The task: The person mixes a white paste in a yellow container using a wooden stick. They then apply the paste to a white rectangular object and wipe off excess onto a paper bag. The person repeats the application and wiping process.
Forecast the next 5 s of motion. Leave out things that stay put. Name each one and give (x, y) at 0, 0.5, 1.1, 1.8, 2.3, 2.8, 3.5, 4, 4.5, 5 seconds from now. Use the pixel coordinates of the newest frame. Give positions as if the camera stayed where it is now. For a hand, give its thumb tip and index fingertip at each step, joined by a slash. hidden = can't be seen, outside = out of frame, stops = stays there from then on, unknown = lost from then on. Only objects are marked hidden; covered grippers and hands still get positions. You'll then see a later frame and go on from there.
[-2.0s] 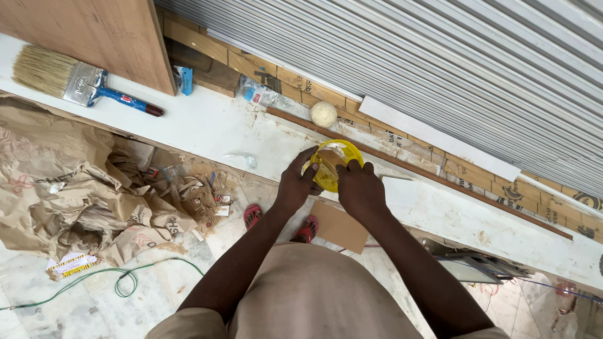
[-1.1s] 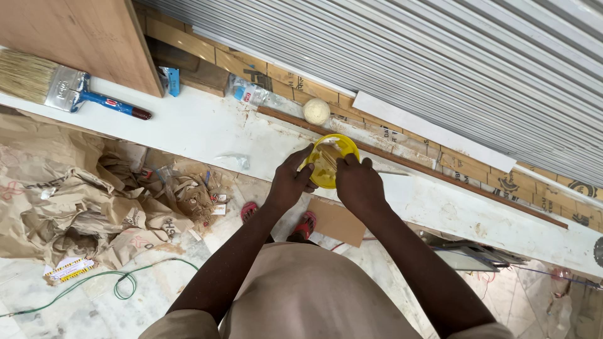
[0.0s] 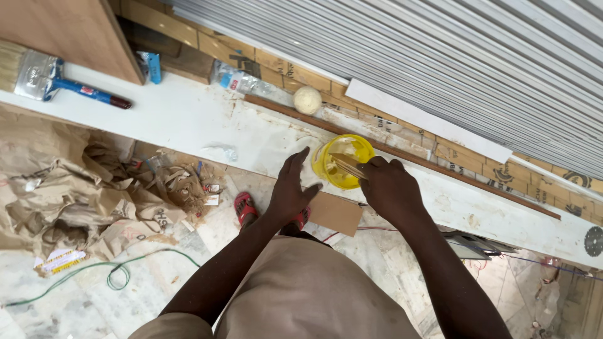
yellow plastic tub: (344, 160) (340, 163) (338, 168) (332, 172) (327, 174) (331, 168) (332, 166) (331, 167) (336, 164) (329, 163)
white laminated plywood stick: (351, 167) (328, 160) (335, 180) (331, 169) (329, 166) (328, 166) (330, 175) (327, 183) (323, 189) (337, 177)
left hand: (319, 188)/(306, 149) (341, 190)/(308, 147) (330, 201)/(307, 145) (315, 188)/(311, 146) (315, 191)/(315, 150) (314, 186)/(304, 147) (314, 184)/(304, 151) (311, 180)/(298, 153) (318, 181)/(299, 152) (310, 183)/(290, 144)
right hand: (362, 184)/(360, 169) (339, 181)/(335, 170) (352, 188)/(345, 182) (342, 185)/(337, 171) (340, 181)/(334, 167) (343, 181)/(337, 164) (339, 181)/(335, 170) (334, 177)/(327, 176) (340, 182)/(329, 188) (349, 183)/(345, 172)

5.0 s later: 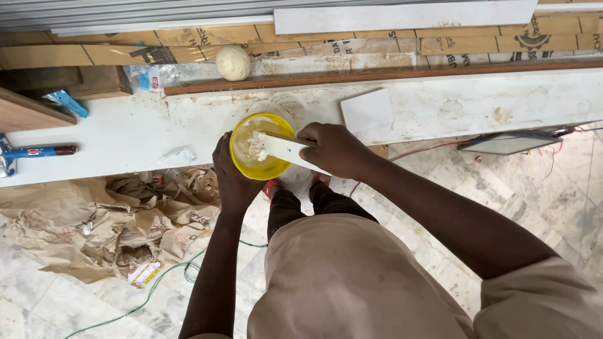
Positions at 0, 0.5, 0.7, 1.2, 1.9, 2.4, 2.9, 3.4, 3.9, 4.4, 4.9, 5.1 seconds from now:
yellow plastic tub: (262, 146) (252, 144) (247, 150) (189, 195) (113, 251) hidden hidden hidden hidden hidden hidden hidden
white laminated plywood stick: (294, 152) (316, 146) (322, 146) (326, 157) (80, 313) (20, 311) (28, 272) (41, 251) (62, 243) (68, 245) (59, 247) (53, 244)
large crumpled brown paper: (108, 226) (108, 226) (108, 226) (108, 226) (108, 226) (108, 226) (108, 226) (90, 213) (98, 204) (95, 206) (85, 219) (67, 232)
left hand: (275, 165)/(229, 136) (275, 168)/(225, 131) (274, 171)/(225, 133) (255, 180)/(199, 162) (173, 308)/(177, 309) (105, 290)/(108, 293) (90, 246)/(88, 266) (82, 267)/(80, 262) (102, 227)/(99, 226) (98, 225)/(92, 223) (80, 238)/(77, 236) (50, 260)/(53, 257)
right hand: (305, 155)/(304, 142) (337, 141)/(327, 136) (340, 139)/(333, 133) (354, 157)/(338, 143) (97, 312)/(89, 295) (21, 309)/(26, 300) (28, 269)/(31, 265) (46, 250)/(46, 243) (64, 244)/(66, 239) (63, 246)/(70, 240) (57, 245)/(60, 239) (54, 244)/(55, 237)

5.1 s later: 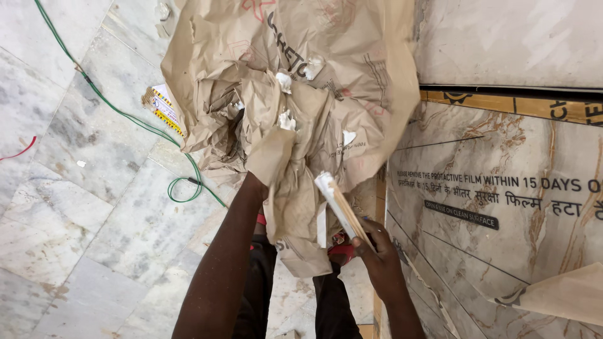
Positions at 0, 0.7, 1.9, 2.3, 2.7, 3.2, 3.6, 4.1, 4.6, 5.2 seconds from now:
white laminated plywood stick: (345, 213) (314, 196) (317, 223) (334, 230) (334, 249) (360, 316) outside outside outside outside
large crumpled brown paper: (292, 97) (294, 88) (305, 98) (289, 93) (302, 159) stops
left hand: (286, 142)/(287, 140) (267, 181)/(279, 168) (300, 157)/(305, 160) (253, 159)/(260, 153) (309, 232)/(309, 219) (334, 329)/(322, 301) outside outside outside outside
right hand: (355, 238)/(355, 217) (307, 224)/(321, 202) (329, 240)/(320, 220) (344, 246)/(340, 227) (361, 272)/(343, 247) outside/(375, 325) outside outside outside outside

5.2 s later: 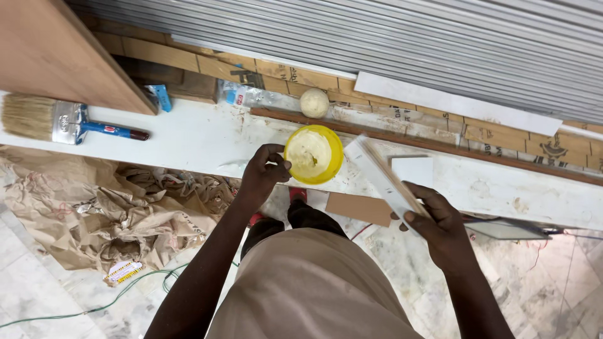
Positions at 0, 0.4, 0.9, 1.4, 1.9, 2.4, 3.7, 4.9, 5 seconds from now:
yellow plastic tub: (313, 153) (317, 157) (317, 156) (319, 160) (326, 159) (322, 164) (324, 164) (330, 170) (331, 167)
white laminated plywood stick: (384, 181) (328, 159) (318, 153) (328, 153) (336, 157) (333, 163) (333, 171) (329, 188) (331, 189)
left hand: (290, 166)/(285, 151) (300, 178)/(293, 160) (303, 178)/(295, 161) (304, 186)/(296, 168) (310, 182)/(300, 174) (309, 182)/(298, 179) (303, 188)/(295, 179) (298, 189)/(292, 184) (299, 189)/(292, 184)
right hand: (405, 214)/(403, 189) (342, 182)/(340, 161) (336, 176)/(329, 162) (338, 167)/(334, 158) (349, 173)/(343, 159) (341, 177)/(340, 162) (338, 172)/(340, 166) (344, 184)/(336, 187) (348, 187)/(339, 189)

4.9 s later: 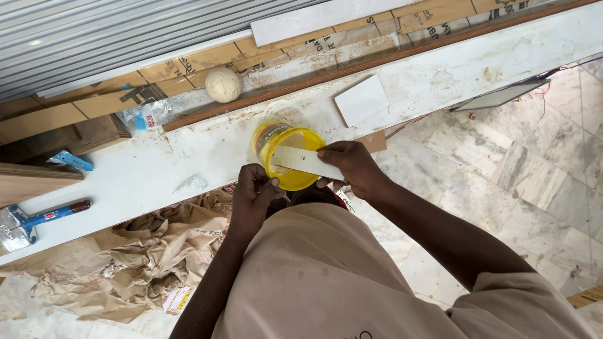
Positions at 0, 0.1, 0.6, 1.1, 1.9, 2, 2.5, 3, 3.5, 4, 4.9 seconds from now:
yellow plastic tub: (289, 154) (290, 151) (292, 148) (286, 147) (280, 147) (280, 149) (268, 135) (264, 137) (258, 146) (255, 156) (225, 194)
white laminated plywood stick: (307, 162) (310, 162) (324, 162) (307, 156) (289, 174) (286, 175) (277, 166) (302, 171) (332, 158) (340, 160) (340, 162)
left hand: (275, 179)/(268, 176) (276, 179)/(268, 176) (272, 177)/(266, 174) (279, 181)/(269, 176) (271, 181)/(263, 178) (270, 181)/(263, 179) (257, 178)/(256, 174) (258, 172)/(255, 165) (250, 177)/(254, 166) (244, 183)/(257, 168) (255, 202)/(256, 181)
right hand: (320, 153)/(315, 156) (325, 154)/(320, 157) (345, 159)/(340, 154) (321, 171)/(320, 158) (301, 172)/(301, 176) (296, 171)/(296, 176) (293, 159)/(281, 170) (323, 169)/(316, 174) (366, 160)/(348, 159) (376, 160)/(359, 156) (372, 152)/(353, 152)

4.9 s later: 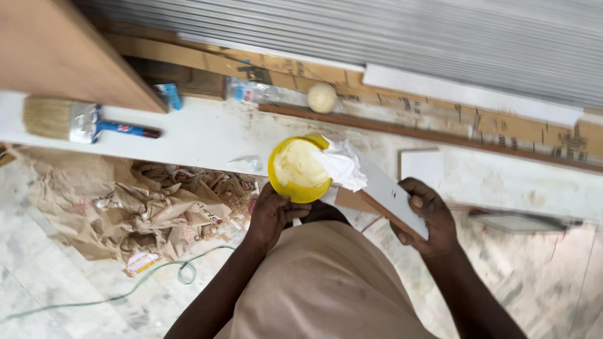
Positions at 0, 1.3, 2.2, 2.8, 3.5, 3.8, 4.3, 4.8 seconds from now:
yellow plastic tub: (301, 169) outside (3, 296) outside stops
white laminated plywood stick: (384, 196) (66, 236) (100, 226) (96, 206) (101, 181) (88, 181) (123, 186) (117, 196)
large crumpled brown paper: (118, 207) (118, 207) (118, 207) (118, 207) (83, 165) (74, 184) (87, 179) (96, 175)
left hand: (284, 197)/(292, 181) (87, 334)/(95, 331) (77, 279)/(79, 283) (97, 240)/(100, 245) (99, 219)/(92, 219) (88, 208)/(74, 211) (86, 200)/(73, 196) (90, 203)/(78, 199)
right hand: (418, 200)/(398, 193) (79, 240)/(79, 226) (103, 236)/(109, 224) (100, 217)/(101, 207) (110, 190)/(108, 177) (109, 195)/(97, 180) (122, 191)/(127, 185) (118, 198)/(116, 189)

